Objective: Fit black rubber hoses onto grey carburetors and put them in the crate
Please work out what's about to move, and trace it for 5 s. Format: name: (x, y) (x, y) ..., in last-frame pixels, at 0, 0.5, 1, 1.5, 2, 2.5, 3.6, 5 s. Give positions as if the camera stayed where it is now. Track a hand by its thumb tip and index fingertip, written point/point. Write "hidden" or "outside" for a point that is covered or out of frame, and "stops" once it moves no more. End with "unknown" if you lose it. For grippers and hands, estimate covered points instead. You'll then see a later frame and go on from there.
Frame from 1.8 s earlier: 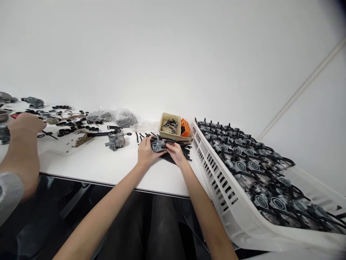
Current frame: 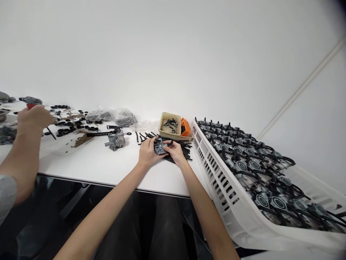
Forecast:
right hand: (164, 147)/(163, 143) (166, 145)/(167, 144) (164, 147)/(163, 141) (166, 146)/(167, 144) (163, 147)/(164, 142) (163, 146)/(162, 142) (168, 142)/(167, 142) (170, 143)/(167, 142)

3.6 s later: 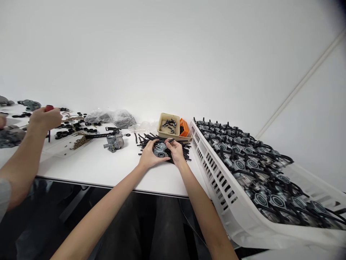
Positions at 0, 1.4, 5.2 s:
right hand: (166, 143)/(166, 143) (168, 143)/(165, 143) (160, 146)/(159, 156)

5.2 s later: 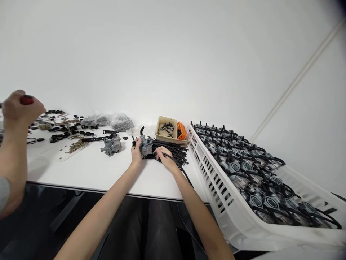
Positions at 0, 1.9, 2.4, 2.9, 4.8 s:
grey carburetor: hidden (144, 147) (144, 147) (144, 147) (152, 152)
short black rubber hose: hidden (140, 132) (141, 132) (139, 131) (153, 134)
long black rubber hose: (177, 163) (173, 167) (174, 169) (173, 170) (163, 158)
right hand: (158, 150)/(157, 159) (154, 153)/(150, 159) (152, 154)/(149, 148) (151, 154)/(148, 147) (158, 150)/(157, 140)

